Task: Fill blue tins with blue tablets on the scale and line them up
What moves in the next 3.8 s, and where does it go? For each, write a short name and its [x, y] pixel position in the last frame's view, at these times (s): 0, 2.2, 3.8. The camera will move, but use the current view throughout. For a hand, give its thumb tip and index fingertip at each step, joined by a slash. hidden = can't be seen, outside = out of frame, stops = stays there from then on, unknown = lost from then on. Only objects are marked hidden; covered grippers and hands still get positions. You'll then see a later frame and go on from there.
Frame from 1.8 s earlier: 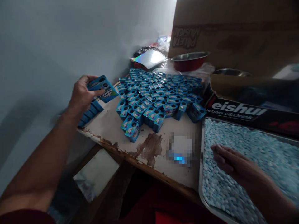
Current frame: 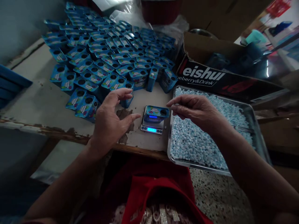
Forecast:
right hand: [168, 105]/[166, 107] [195, 128]/[193, 127] [186, 101]/[186, 100]

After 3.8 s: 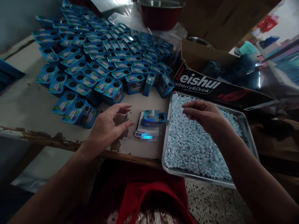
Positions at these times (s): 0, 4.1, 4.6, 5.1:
blue tin: [79, 113] hidden hidden [88, 121]
right hand: [182, 110]/[182, 108] [191, 122]/[192, 116] [181, 133]/[180, 130] [166, 124]/[162, 124]

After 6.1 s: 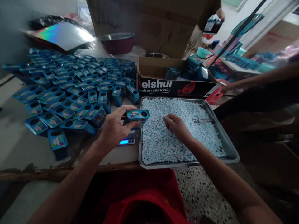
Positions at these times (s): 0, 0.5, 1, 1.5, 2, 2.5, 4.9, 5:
blue tin: [137, 117] [160, 120] [150, 118] [122, 123] [121, 124] [121, 124] hidden outside
handful of blue tablets: hidden [181, 110] [184, 117] [173, 115] [160, 118] [149, 118] hidden hidden
left hand: [140, 122]/[137, 111] [165, 125]/[162, 114] [154, 122]/[149, 111] [126, 126]/[121, 117] [105, 129]/[102, 122] [108, 124]/[102, 115] unknown
right hand: [163, 118]/[168, 123] [183, 95]/[182, 101] [186, 111]/[190, 110] [172, 116]/[173, 112] [159, 114]/[158, 113] [145, 113]/[145, 115] [82, 122]/[84, 123] [79, 126]/[81, 126]

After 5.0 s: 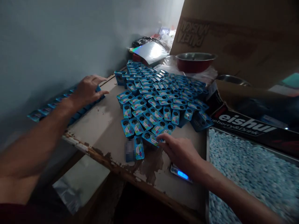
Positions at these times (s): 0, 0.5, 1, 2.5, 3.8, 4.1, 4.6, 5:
blue tin: [136, 149] [130, 148] [192, 155] [192, 156] [192, 156] [193, 155] [221, 162] [208, 156]
left hand: [111, 92]/[101, 83] [129, 157]/[125, 147] [198, 162]/[193, 153] [177, 167]/[174, 150] [187, 162]/[183, 144] [194, 161]/[191, 147] [220, 166]/[232, 166] [212, 162]/[203, 147]
right hand: [159, 143]/[156, 141] [159, 149]/[154, 143] [264, 171]/[273, 170] [211, 159]/[206, 157] [216, 175]/[212, 173] [231, 173]/[223, 168] [233, 163]/[227, 163] [237, 176]/[231, 166]

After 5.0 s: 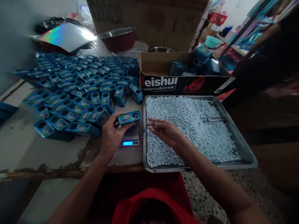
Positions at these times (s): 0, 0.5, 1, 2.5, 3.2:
blue tin: [129, 119] [125, 126] [118, 130] [133, 119] [130, 123]
left hand: [133, 123]/[127, 115] [128, 132]/[123, 117] [104, 138]/[95, 121] [132, 125]/[140, 121] [132, 130]/[140, 125]
right hand: [153, 124]/[151, 119] [123, 123]/[126, 125] [141, 130]/[142, 132] [147, 119]/[142, 122] [140, 126]/[142, 126]

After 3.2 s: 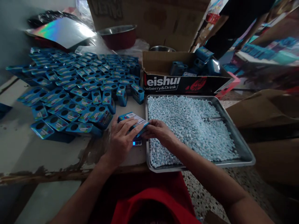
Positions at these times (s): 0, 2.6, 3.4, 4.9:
blue tin: [134, 123] outside stops
blue tin: [83, 129] [117, 135] [128, 125] [131, 124]
right hand: [143, 126]/[145, 126] [96, 133]/[121, 128] [163, 135]/[161, 130] [148, 116]/[144, 121]

